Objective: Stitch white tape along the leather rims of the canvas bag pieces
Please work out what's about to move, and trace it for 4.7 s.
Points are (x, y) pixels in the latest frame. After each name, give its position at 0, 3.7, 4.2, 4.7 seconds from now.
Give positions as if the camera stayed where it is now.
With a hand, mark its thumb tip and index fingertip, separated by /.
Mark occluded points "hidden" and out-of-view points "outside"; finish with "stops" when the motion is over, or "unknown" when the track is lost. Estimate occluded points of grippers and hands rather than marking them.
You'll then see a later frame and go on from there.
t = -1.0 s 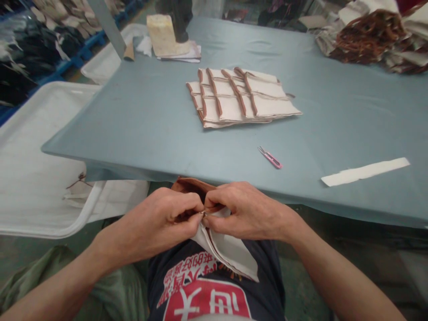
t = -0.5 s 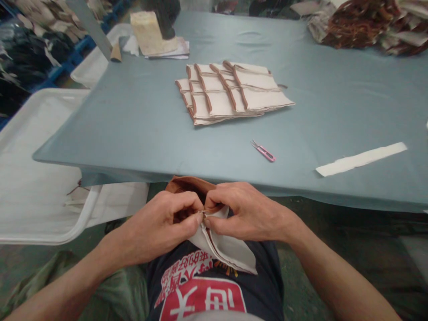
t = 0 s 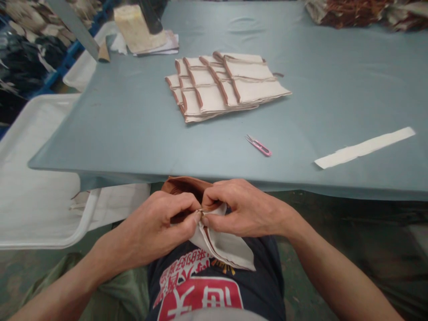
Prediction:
canvas bag piece with brown leather rim: (218, 239) (247, 197) (260, 190) (275, 182)
left hand: (194, 213)/(193, 229) (257, 183)/(252, 196) unknown
right hand: (204, 219)/(209, 219) (253, 192)/(257, 200) (312, 172)/(314, 173) (326, 159)/(322, 161)

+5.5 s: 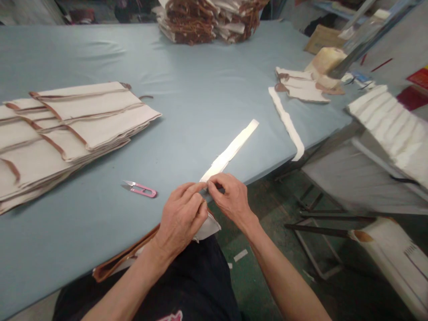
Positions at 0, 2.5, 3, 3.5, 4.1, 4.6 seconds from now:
canvas bag piece with brown leather rim: (154, 244) (200, 225) (208, 212) (207, 214) (121, 277) outside
white tape strip: (231, 151) hidden (282, 75) (281, 68) (170, 123) outside
left hand: (204, 200)/(204, 209) (199, 197)/(203, 203) (196, 199)/(201, 206) (197, 198)/(202, 204) (109, 286)/(121, 277) outside

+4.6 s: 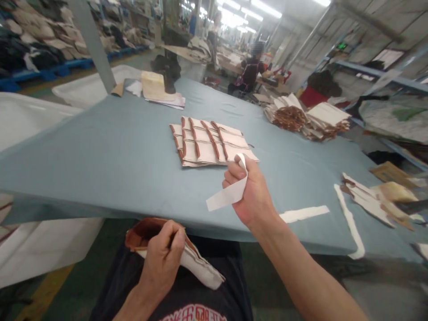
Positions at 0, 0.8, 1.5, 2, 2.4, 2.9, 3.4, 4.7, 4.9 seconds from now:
canvas bag piece with brown leather rim: (186, 255) (200, 246) (201, 248) (187, 255) (186, 254) (191, 254) (198, 256) (198, 260) (200, 259)
white tape strip: (231, 192) (217, 194) (211, 202) (215, 210) (210, 208) (209, 258) (213, 248) (214, 256) (216, 254)
left hand: (184, 231)/(182, 248) (204, 220)/(199, 233) (202, 222)/(195, 236) (178, 239)/(174, 258) (182, 237)/(183, 252) (196, 234)/(192, 252) (205, 234)/(204, 252) (206, 242)/(201, 263) (206, 239)/(204, 258)
right hand: (236, 151)/(245, 167) (236, 194)/(241, 190) (206, 216)/(205, 202) (197, 224)/(194, 219) (203, 213)/(201, 219) (205, 253)/(208, 266) (212, 241)/(218, 254) (207, 249)/(215, 259) (210, 250)/(217, 261)

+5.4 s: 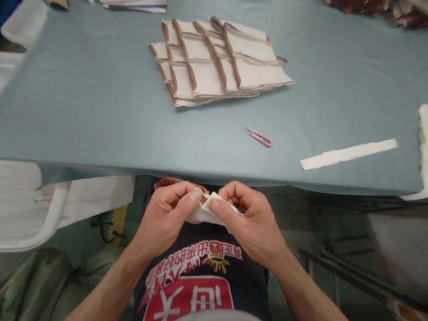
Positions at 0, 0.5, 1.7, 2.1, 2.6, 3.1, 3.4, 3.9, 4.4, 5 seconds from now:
canvas bag piece with brown leather rim: (195, 212) (192, 215) (194, 214) (193, 217) (191, 220) (189, 204) (193, 207) (208, 212) (207, 214) (211, 246)
white tape strip: (215, 204) (210, 206) (215, 217) (213, 223) (208, 226) (208, 234) (212, 233) (202, 246) (194, 249) (186, 245)
left hand: (201, 192)/(202, 211) (197, 194)/(201, 212) (196, 188)/(198, 212) (206, 210)/(198, 217) (195, 213)/(196, 217) (193, 221)/(199, 228) (196, 219)/(203, 225) (199, 224)/(193, 235) (187, 229)/(184, 243) (180, 215)/(175, 230)
right hand: (208, 201)/(220, 212) (202, 203)/(214, 214) (200, 199)/(214, 208) (196, 205)/(213, 211) (188, 216)/(209, 217) (194, 220)/(210, 224) (200, 216)/(215, 222) (194, 225)/(201, 232) (192, 231)/(197, 239) (188, 218)/(182, 219)

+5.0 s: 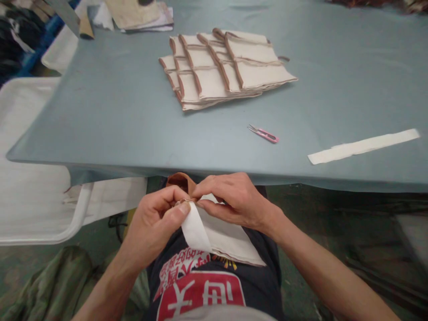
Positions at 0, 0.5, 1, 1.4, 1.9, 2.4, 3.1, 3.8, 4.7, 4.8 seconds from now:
canvas bag piece with brown leather rim: (217, 230) (209, 229) (206, 230) (210, 228) (213, 228) (209, 229) (215, 225) (214, 234) (223, 224) (223, 225)
white tape strip: (195, 228) (187, 229) (185, 228) (191, 230) (194, 226) (186, 223) (198, 224) (200, 233) (211, 232) (211, 232)
left hand: (189, 203)/(185, 217) (184, 206)/(179, 220) (184, 203)/(181, 216) (189, 206)/(185, 220) (193, 202)/(186, 216) (192, 200)/(187, 212) (193, 205)/(191, 215) (187, 209)/(194, 214) (196, 209)/(203, 214) (197, 209)/(204, 214)
right hand: (196, 203)/(191, 205) (190, 196)/(195, 208) (188, 205)/(185, 205) (196, 206)/(192, 211) (201, 201)/(199, 206) (201, 200)/(199, 205) (203, 198)/(203, 202) (201, 211)/(207, 214) (208, 200)/(216, 214) (209, 198)/(221, 210)

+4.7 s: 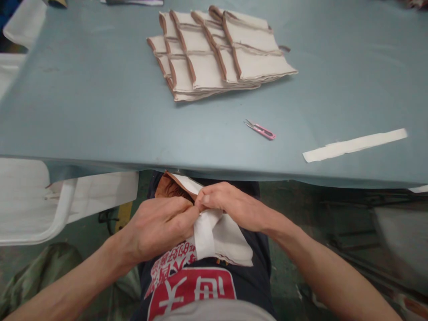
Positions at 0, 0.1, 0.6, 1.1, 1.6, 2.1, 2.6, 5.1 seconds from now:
canvas bag piece with brown leather rim: (217, 228) (218, 229) (212, 236) (206, 236) (206, 247) (211, 253) (195, 225) hidden
white tape strip: (204, 237) (204, 237) (199, 243) (194, 249) (190, 248) (197, 259) (220, 268) hidden
left hand: (189, 211)/(196, 217) (190, 212)/(197, 216) (180, 220)/(190, 219) (189, 223)/(173, 239) (178, 232)/(177, 221) (194, 229)/(179, 244) (209, 265)/(192, 302) (166, 63)/(167, 68)
right hand: (202, 204)/(210, 218) (203, 201)/(215, 214) (194, 214)/(213, 228) (194, 222)/(210, 237) (189, 220)/(202, 236) (196, 227)/(206, 232) (213, 225)/(223, 240) (212, 132)/(213, 145)

